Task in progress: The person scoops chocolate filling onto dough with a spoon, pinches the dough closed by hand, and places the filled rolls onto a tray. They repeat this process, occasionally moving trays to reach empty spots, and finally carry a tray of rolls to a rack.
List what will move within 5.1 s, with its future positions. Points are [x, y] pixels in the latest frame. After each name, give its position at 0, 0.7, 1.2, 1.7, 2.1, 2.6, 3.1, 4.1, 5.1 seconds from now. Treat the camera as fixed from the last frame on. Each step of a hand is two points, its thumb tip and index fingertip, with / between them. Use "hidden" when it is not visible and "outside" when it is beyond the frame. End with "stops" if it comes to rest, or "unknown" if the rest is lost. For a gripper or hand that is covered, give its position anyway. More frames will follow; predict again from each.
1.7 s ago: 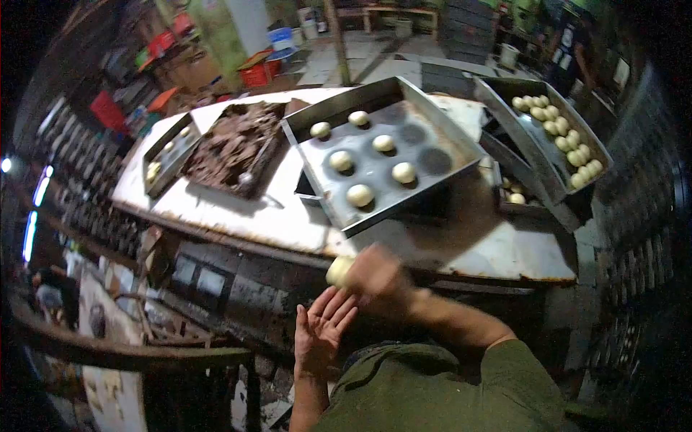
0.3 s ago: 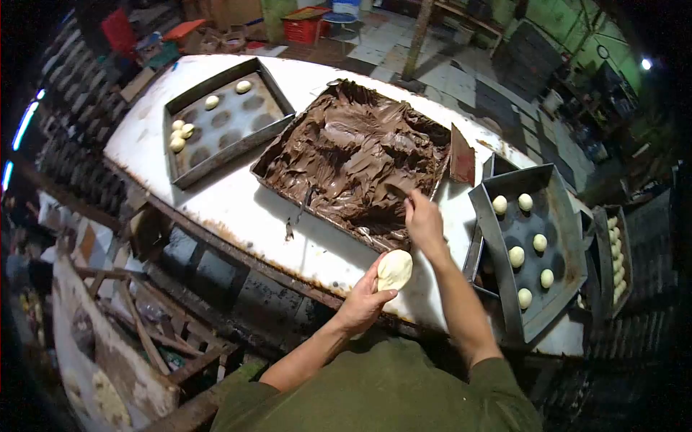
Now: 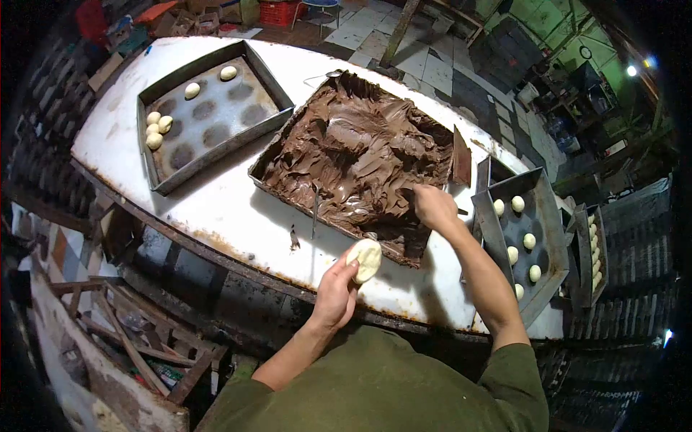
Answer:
metal spoon: [424, 199] [433, 253] [425, 267] stops
pale dough ball: [363, 260] [338, 258] [410, 346] [430, 382] [487, 371] [547, 334] [548, 323] [532, 289] [547, 262]
left hand: [355, 259]/[364, 242] [352, 317]/[346, 262] [443, 378]/[435, 344] [460, 416]/[457, 402] [510, 402]/[514, 387] [572, 354]/[576, 347] [576, 344]/[581, 337] [558, 281]/[558, 279] [575, 330]/[570, 319]
right hand: [421, 195]/[420, 192] [440, 268]/[437, 251] [448, 346]/[428, 361] [463, 408]/[460, 402] [512, 399]/[518, 393] [568, 349]/[572, 344] [570, 336]/[572, 333] [567, 289]/[570, 287] [599, 274]/[598, 271]

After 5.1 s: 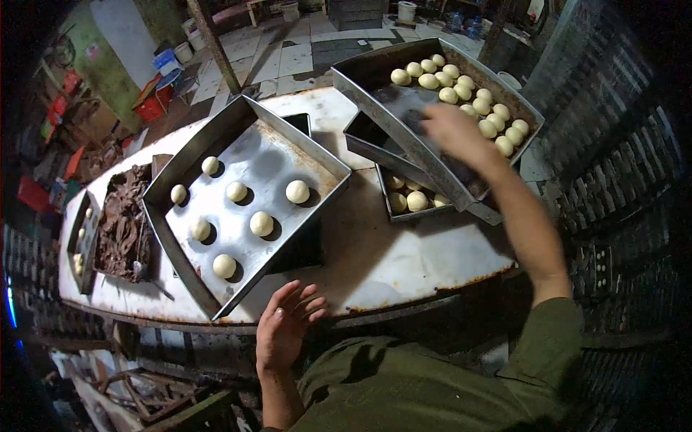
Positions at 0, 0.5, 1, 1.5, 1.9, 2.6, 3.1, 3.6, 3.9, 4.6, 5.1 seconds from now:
metal spoon: [149, 279] [149, 279] [149, 279] [142, 274] [129, 267] [100, 267] [135, 261] [149, 279] stops
pale dough ball: hidden [289, 292] [205, 430] [150, 372] [143, 318] [98, 278] [84, 297] [115, 344] [131, 379] [173, 404] [264, 350]
left hand: [280, 308]/[297, 279] [237, 392]/[254, 370] outside/[197, 421] [146, 376]/[145, 364] [138, 325]/[138, 308] [90, 281]/[95, 271] [79, 309]/[81, 291] [108, 345]/[108, 325] [126, 380]/[123, 369] [161, 399]/[162, 390] [253, 356]/[246, 339]
right hand: [427, 129]/[430, 125] [293, 325]/[306, 306] [176, 418]/[179, 414] [133, 293]/[132, 280] [120, 283]/[120, 276] [87, 272]/[88, 264] [133, 271]/[122, 264] [101, 327]/[108, 333] [134, 382]/[127, 378] [177, 413]/[169, 409] [286, 365]/[273, 365]

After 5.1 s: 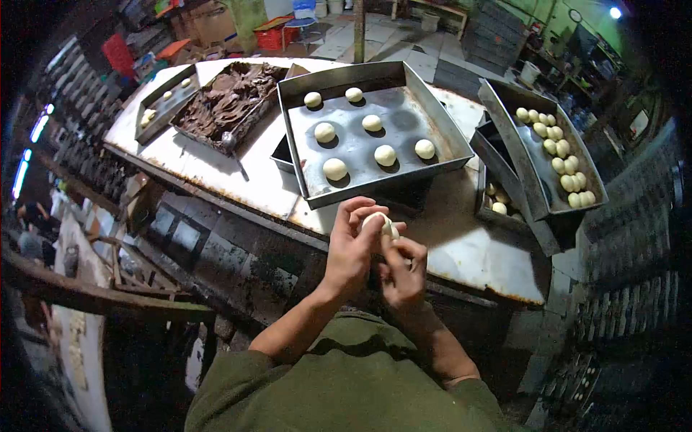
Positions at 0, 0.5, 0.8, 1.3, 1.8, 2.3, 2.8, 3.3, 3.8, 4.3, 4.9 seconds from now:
pale dough ball: [379, 227] [338, 172] [280, 123] [316, 110] [405, 116] stops
pale dough ball: hidden hidden hidden hidden hidden hidden [562, 186] [365, 218] [242, 265] [199, 163] [194, 154]
left hand: [380, 220]/[380, 203] [326, 161]/[334, 153] [275, 115]/[283, 105] [289, 99]/[319, 107] [275, 124]/[299, 122] [377, 263]/[427, 160] outside unknown
right hand: [383, 255]/[384, 241] [333, 184]/[338, 172] [283, 133]/[281, 123] [308, 107]/[316, 92] [400, 108]/[406, 102] [544, 147]/[547, 145] [558, 175]/[566, 173] [363, 207]/[376, 201] [237, 262]/[243, 254] [193, 172]/[198, 163] [222, 144]/[230, 135]

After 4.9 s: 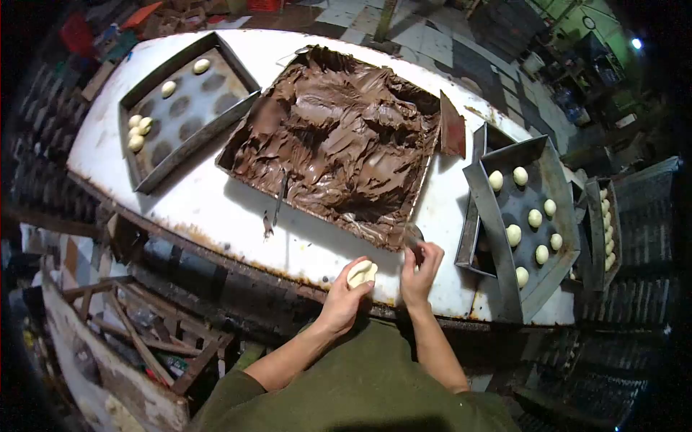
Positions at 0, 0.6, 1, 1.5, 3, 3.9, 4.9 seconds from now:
metal spoon: [415, 242] [431, 159] [370, 211] [408, 241] [411, 246] stops
pale dough ball: [361, 274] [352, 241] [329, 216] [370, 296] [525, 393] hidden [553, 235]
left hand: [371, 279]/[373, 258] [352, 256]/[362, 224] [308, 211]/[329, 193] [381, 325]/[338, 273] [528, 400]/[533, 393] [570, 344]/[577, 335] [539, 227]/[551, 228]
right hand: [406, 250]/[421, 239] [424, 163]/[425, 162] [380, 221]/[372, 204] [413, 252]/[413, 244] [525, 396]/[530, 394] [569, 339]/[571, 333] [548, 238]/[555, 226]

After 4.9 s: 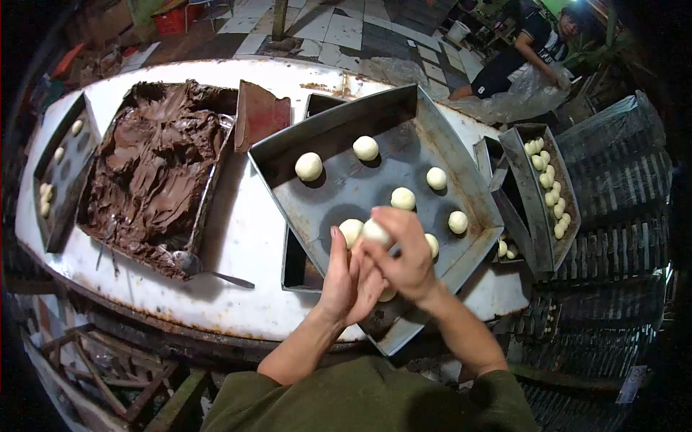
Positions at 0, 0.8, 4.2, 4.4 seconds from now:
square metal baking tray: [381, 207] [428, 215] [359, 261] [359, 261]
pale dough ball: [376, 233] [575, 381] stops
pale dough ball: hidden hidden outside [459, 424]
left hand: [338, 226]/[388, 219] [453, 370]/[444, 333] outside [459, 426]/[454, 422]
right hand: [366, 241]/[378, 218] [507, 170]/[504, 152] unknown

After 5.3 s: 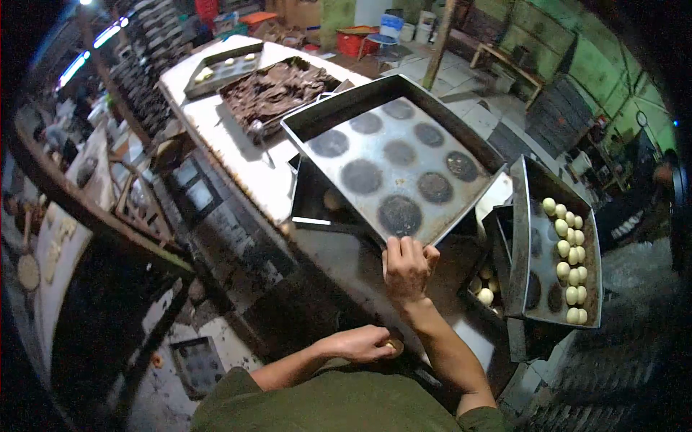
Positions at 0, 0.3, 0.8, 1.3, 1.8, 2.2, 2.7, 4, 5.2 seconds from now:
metal spoon: [261, 140] [261, 140] [261, 140] [261, 140] [261, 140] [249, 107] [284, 93] [256, 141] [256, 141]
pale dough ball: [393, 347] [303, 351] [204, 296] [187, 230] [204, 164] [224, 141] [220, 108] [180, 161] [231, 328]
left hand: [396, 350]/[393, 342] [310, 355]/[312, 344] [204, 294]/[211, 283] [189, 229]/[193, 220] [198, 161]/[215, 160] [220, 141]/[235, 136] [217, 105]/[229, 108] [186, 158]/[198, 153] [237, 324]/[248, 327]
right hand: [390, 245]/[396, 235] [388, 243]/[394, 239] [402, 243]/[403, 235] [237, 213]/[249, 213] [249, 152]/[264, 142] [246, 109]/[250, 101] [276, 93]/[282, 96] [175, 160]/[179, 153] [254, 325]/[263, 320]

